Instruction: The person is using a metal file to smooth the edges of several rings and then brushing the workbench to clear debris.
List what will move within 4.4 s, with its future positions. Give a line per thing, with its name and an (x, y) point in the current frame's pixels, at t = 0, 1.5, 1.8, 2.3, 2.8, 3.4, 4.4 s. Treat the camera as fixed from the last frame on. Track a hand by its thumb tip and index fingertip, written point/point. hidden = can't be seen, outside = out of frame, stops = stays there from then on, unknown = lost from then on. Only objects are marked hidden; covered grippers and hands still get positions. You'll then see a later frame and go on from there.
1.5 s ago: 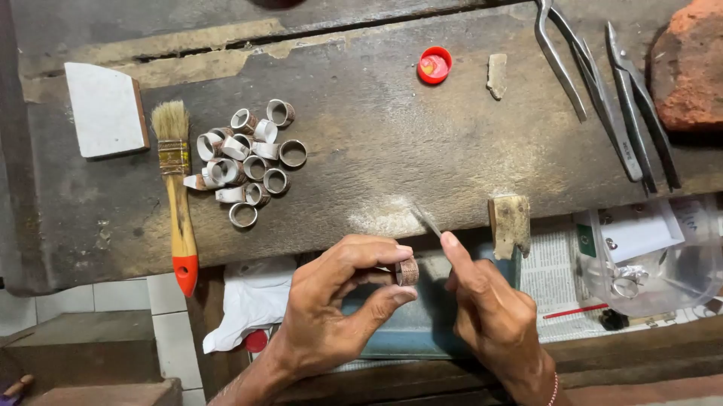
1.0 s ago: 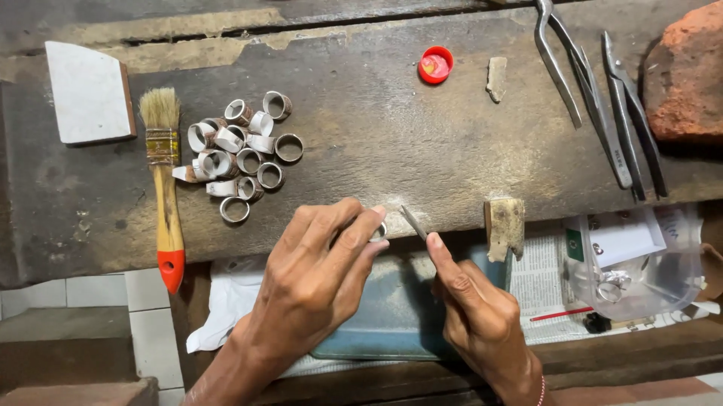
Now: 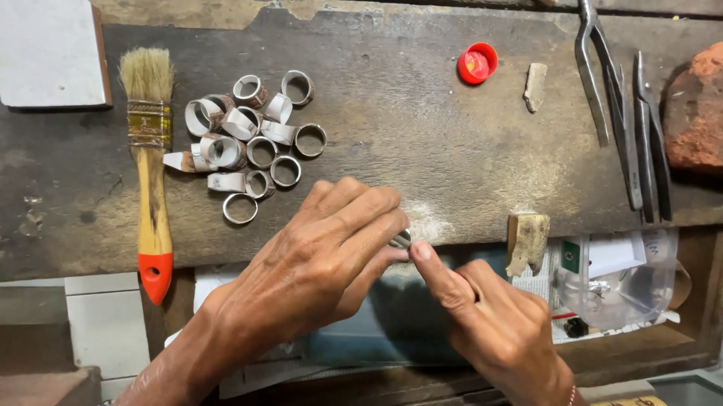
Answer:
slim metal file: (407, 242) (421, 251) (415, 238) (421, 244) (423, 252) (418, 243) (416, 249)
left hand: (401, 244)/(397, 232) (404, 243)/(407, 200) (403, 244)/(407, 198) (404, 244)/(408, 198) (406, 246)/(407, 197) (403, 245)/(414, 200) (403, 245)/(407, 211)
right hand: (476, 279)/(422, 248) (490, 296)/(448, 267) (484, 276)/(438, 249) (496, 281)/(446, 258) (509, 292)/(453, 269) (475, 277)/(447, 252) (488, 291)/(443, 266)

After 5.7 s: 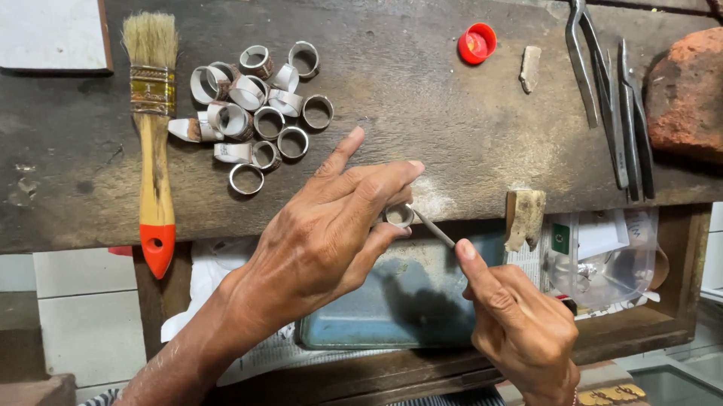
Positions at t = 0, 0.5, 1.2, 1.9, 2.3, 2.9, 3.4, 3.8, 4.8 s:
slim metal file: (437, 231) (402, 214) (428, 226) (415, 231) (403, 222) (417, 231) (412, 230) (410, 228) (403, 216)
left hand: (403, 221)/(416, 169) (395, 215)/(408, 174) (407, 220)/(404, 168) (405, 221)/(403, 170) (410, 223)/(404, 170) (414, 227)/(406, 176) (412, 223)/(405, 180) (411, 222)/(405, 177) (407, 222)/(407, 155)
right hand: (484, 272)/(466, 249) (464, 246)/(411, 225) (493, 263)/(460, 244) (495, 270)/(446, 248) (482, 254)/(432, 234) (497, 267)/(446, 248) (494, 265)/(440, 245) (482, 260)/(438, 237) (460, 245)/(423, 220)

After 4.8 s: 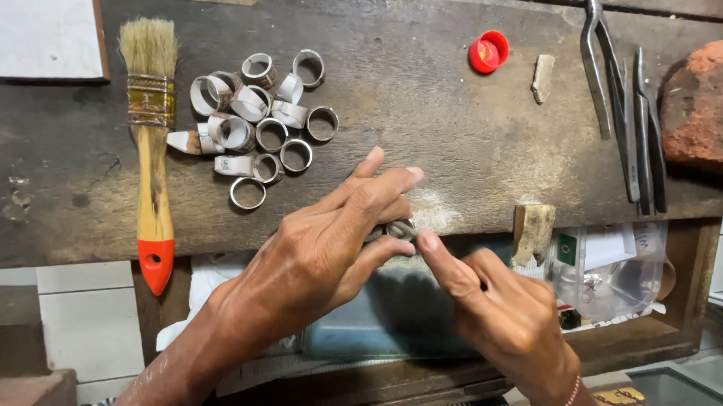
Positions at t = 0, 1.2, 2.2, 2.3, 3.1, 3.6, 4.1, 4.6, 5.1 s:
patterned silver ring: (400, 230) (398, 225) (392, 225) (394, 225) (404, 235) (445, 332) (446, 326) (435, 330) (438, 330)
slim metal file: (408, 231) (404, 222) (414, 242) (409, 235) (436, 252) (460, 278) (454, 278) (443, 271) (432, 267)
left hand: (412, 240)/(414, 174) (402, 236)/(414, 170) (405, 235)/(405, 161) (406, 238)/(406, 164) (419, 249)/(422, 178) (454, 330)/(472, 313) (458, 344)/(460, 316) (448, 347)/(446, 317) (446, 346)/(447, 319)
right hand: (467, 262)/(428, 236) (459, 251)/(425, 228) (491, 275)/(447, 253) (472, 267)/(438, 241) (474, 287)/(469, 268) (490, 315)/(495, 295) (483, 312)/(480, 291) (470, 304)/(460, 282) (456, 306)/(452, 275)

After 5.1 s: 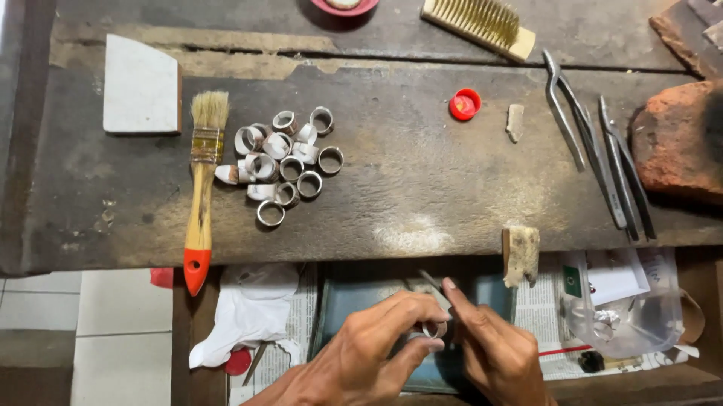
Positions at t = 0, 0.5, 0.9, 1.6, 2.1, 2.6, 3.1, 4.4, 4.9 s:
patterned silver ring: (434, 328) (470, 301) (465, 292) (465, 288) (463, 287) (463, 289) (461, 290) (462, 288) (469, 292)
slim metal file: (434, 282) (460, 278) hidden hidden hidden hidden hidden hidden (470, 279)
left hand: (441, 343)/(442, 318) (473, 323)/(475, 289) (471, 314)/(466, 280) (466, 308)/(461, 278) (465, 307)/(460, 274) (462, 308)/(460, 273) (460, 303)/(467, 279) (463, 305)/(461, 277) (471, 313)/(471, 280)
right hand: (459, 322)/(452, 288) (473, 317)/(465, 297) (471, 315)/(466, 296) (470, 309)/(464, 284) (465, 311)/(459, 289) (465, 312)/(457, 290) (468, 311)/(457, 294) (462, 316)/(456, 292) (498, 323)/(491, 295)

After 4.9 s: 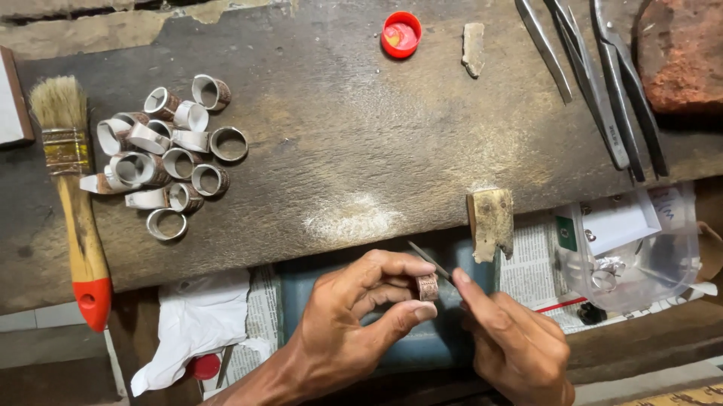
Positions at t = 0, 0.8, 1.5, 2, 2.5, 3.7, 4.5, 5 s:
patterned silver ring: (427, 286) (410, 282) (410, 283) (378, 256) (341, 227) (344, 239) (330, 241) (342, 241)
slim metal file: (434, 264) (475, 248) (472, 248) (453, 257) (420, 222) (369, 246) (407, 246) (363, 241)
left hand: (429, 312)/(429, 270) (413, 311)/(409, 265) (415, 312)/(411, 265) (351, 255)/(360, 219) (355, 237)/(344, 213) (342, 237)/(338, 236) (348, 258)/(333, 229) (345, 245)/(342, 227)
right hand: (468, 313)/(459, 281) (494, 285)/(500, 270) (488, 293)/(500, 269) (516, 332)/(484, 281) (463, 269)/(442, 238) (440, 281)/(386, 252) (477, 278)/(440, 263) (422, 275)/(379, 244)

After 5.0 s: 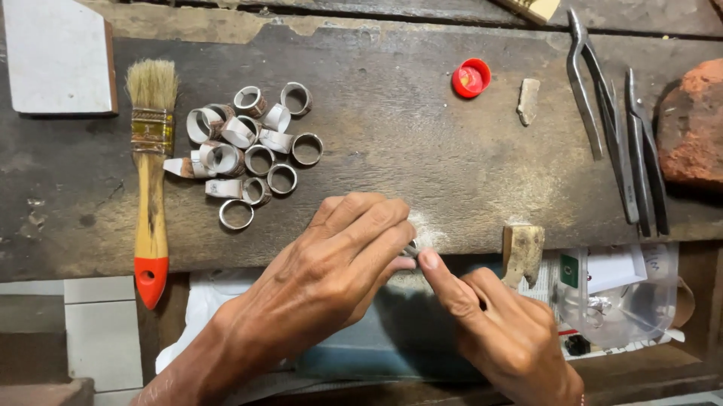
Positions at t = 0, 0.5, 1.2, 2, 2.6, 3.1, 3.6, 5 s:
patterned silver ring: (408, 249) (402, 249) (402, 246) (399, 249) (394, 245) (396, 247) (395, 246) (390, 243)
slim metal file: (413, 251) (410, 248) (423, 264) (419, 253) (424, 264) (439, 262) (418, 269) (396, 239)
left hand: (409, 253)/(410, 237) (407, 259)/(408, 237) (400, 259)/(414, 216) (408, 253)/(411, 219) (406, 250)/(404, 203) (409, 274)/(410, 189) (397, 255)/(402, 188) (392, 251)/(402, 187)
right hand: (464, 290)/(431, 257) (474, 285)/(427, 254) (496, 314)/(452, 281) (484, 293)/(443, 265) (519, 310)/(454, 281) (494, 305)/(473, 275) (487, 311)/(455, 283) (470, 270)/(410, 243)

